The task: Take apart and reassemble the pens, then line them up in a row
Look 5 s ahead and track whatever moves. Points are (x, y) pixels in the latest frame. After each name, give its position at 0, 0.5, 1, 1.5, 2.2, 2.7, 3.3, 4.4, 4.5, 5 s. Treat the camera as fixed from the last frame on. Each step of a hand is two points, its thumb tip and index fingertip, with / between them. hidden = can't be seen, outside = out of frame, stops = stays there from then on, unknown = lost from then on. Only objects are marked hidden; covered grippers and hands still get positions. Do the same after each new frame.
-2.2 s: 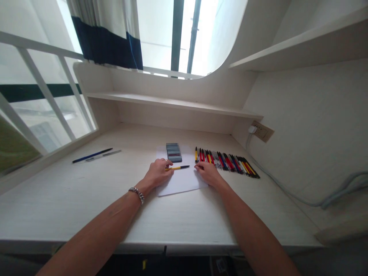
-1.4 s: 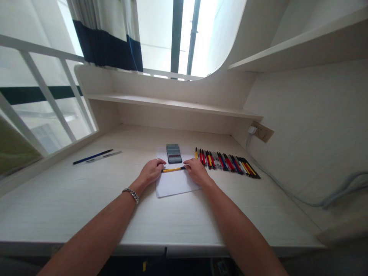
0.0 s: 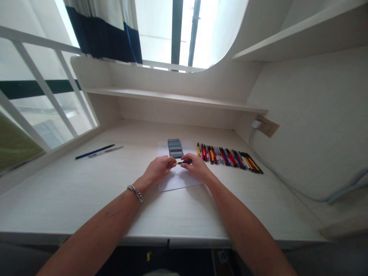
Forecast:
black pen grip section: (182, 162) (181, 162) (183, 162) (181, 162) (180, 164) (181, 162) (190, 160) (179, 161) stops
left hand: (175, 164)/(177, 164) (175, 164)/(177, 165) (175, 165)/(177, 166) (175, 164)/(179, 163) (174, 166)/(179, 162) (174, 165)/(180, 163) (168, 165)/(174, 163) stops
right hand: (182, 163)/(180, 161) (181, 161)/(183, 169) (180, 165)/(179, 161) (182, 161)/(182, 164) (182, 163)/(181, 164) (184, 165)/(182, 162) (190, 163)/(188, 159) (184, 161)/(181, 162) stops

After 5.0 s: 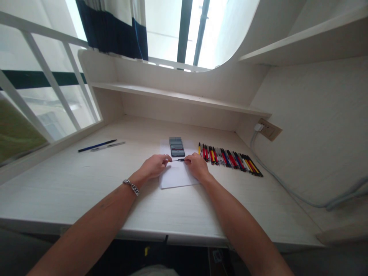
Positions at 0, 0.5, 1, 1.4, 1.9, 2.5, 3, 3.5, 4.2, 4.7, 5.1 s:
yellow pen (barrel): hidden hidden hidden (169, 159) (171, 162) (177, 160) (180, 162) (182, 169) (181, 169) (181, 169) (178, 165)
thin ink refill: (175, 160) (176, 161) (183, 164) (184, 162) (185, 162) hidden hidden (183, 162) stops
left hand: (167, 162)/(172, 162) (168, 164)/(174, 162) (168, 159)/(170, 159) (168, 160)/(170, 160) (173, 164)/(173, 165) (176, 163)/(178, 164) (178, 166)/(178, 163) (176, 165)/(176, 165) (171, 161)/(172, 162) (170, 161)/(172, 162) (175, 161)/(175, 163)
right hand: (187, 160)/(184, 161) (185, 161)/(182, 163) (191, 163)/(189, 164) (191, 162)/(189, 162) (192, 159)/(190, 160) (184, 157)/(183, 160) (187, 162)/(186, 163) (191, 166)/(189, 165) (192, 169)/(189, 166) (190, 171)/(188, 167) (188, 165)/(186, 164)

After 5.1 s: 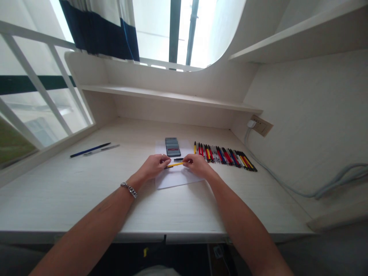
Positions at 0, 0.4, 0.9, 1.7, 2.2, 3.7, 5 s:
yellow pen (barrel): (174, 165) (172, 155) (172, 156) (174, 160) (169, 151) (174, 161) (169, 157)
right hand: (184, 164)/(182, 164) (180, 162)/(177, 159) (180, 159)/(178, 160) (178, 159)/(176, 157) (189, 162)/(188, 161) (183, 159)/(179, 160) (183, 160)/(180, 161)

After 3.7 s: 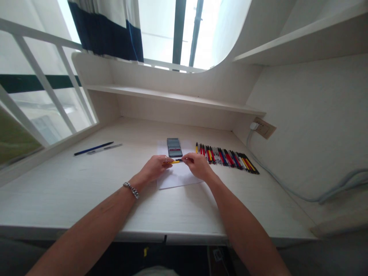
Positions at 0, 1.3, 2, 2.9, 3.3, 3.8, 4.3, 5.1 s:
yellow pen (barrel): (175, 162) (170, 158) (170, 158) (172, 161) (171, 159) (169, 157) (169, 158) (172, 159)
black pen grip section: (179, 159) (179, 159) (179, 159) (179, 159) (181, 159) (191, 153) (191, 155) (186, 158)
thin ink refill: hidden (180, 162) (185, 154) (179, 158) (178, 157) (177, 156) (177, 156) (179, 158)
right hand: (184, 160)/(181, 160) (184, 161)/(182, 161) (191, 154)/(188, 154) (184, 158)/(181, 157) (183, 159)/(182, 156) (194, 154)/(190, 153) (193, 155)/(189, 154) (190, 157)/(186, 157)

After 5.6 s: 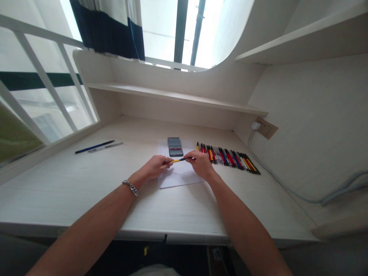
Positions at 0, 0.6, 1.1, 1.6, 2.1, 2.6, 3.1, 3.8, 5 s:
yellow pen (barrel): (176, 161) (177, 162) (177, 163) (177, 160) (177, 162) (177, 162) (193, 149) (208, 151) (184, 160)
black pen grip section: (184, 159) (184, 162) (184, 163) (185, 159) (181, 162) (188, 163) (196, 163) (199, 164) (174, 165)
left hand: (173, 164)/(174, 166) (173, 164)/(175, 162) (173, 165)/(175, 165) (173, 164)/(174, 164) (173, 165)/(174, 162) (172, 164)/(175, 160) (172, 159)/(170, 151) (165, 157)/(170, 155) (168, 170)/(172, 162)
right hand: (186, 159)/(183, 158) (185, 156)/(183, 161) (185, 159)/(182, 162) (183, 161)/(182, 161) (183, 160)/(182, 166) (181, 163)/(181, 166) (189, 150)/(190, 153) (220, 136)/(210, 152) (177, 163)/(179, 163)

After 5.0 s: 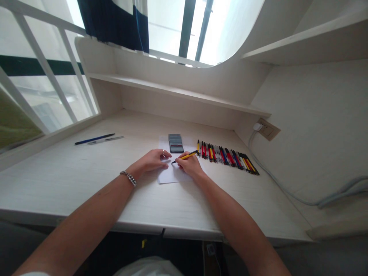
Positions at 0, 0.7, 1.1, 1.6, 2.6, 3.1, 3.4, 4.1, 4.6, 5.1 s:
yellow pen (barrel): (185, 157) (189, 155) (182, 155) (180, 155) (255, 164) stops
black pen grip section: (175, 161) (177, 158) (171, 155) (170, 151) hidden hidden hidden hidden hidden hidden
light grey pen: (106, 140) (106, 140) (106, 140) (106, 140) (106, 140) (106, 140) (106, 140) (110, 140) (130, 147) (180, 159)
left hand: (168, 166)/(172, 158) (175, 161)/(176, 156) (173, 158)/(175, 157) (169, 152)/(169, 144) (170, 160)/(169, 158) (170, 159)/(169, 157) (165, 156)/(165, 156) (104, 142)/(103, 141) (126, 148)/(126, 150) (174, 159)/(173, 159)
right hand: (177, 160)/(179, 160) (178, 155)/(180, 157) (193, 143)/(193, 148) (188, 157)/(186, 157) (258, 168)/(258, 168) (259, 167)/(257, 167) (214, 155)/(211, 155) (181, 168)/(177, 168) (181, 168)/(178, 168) (198, 156)/(196, 157)

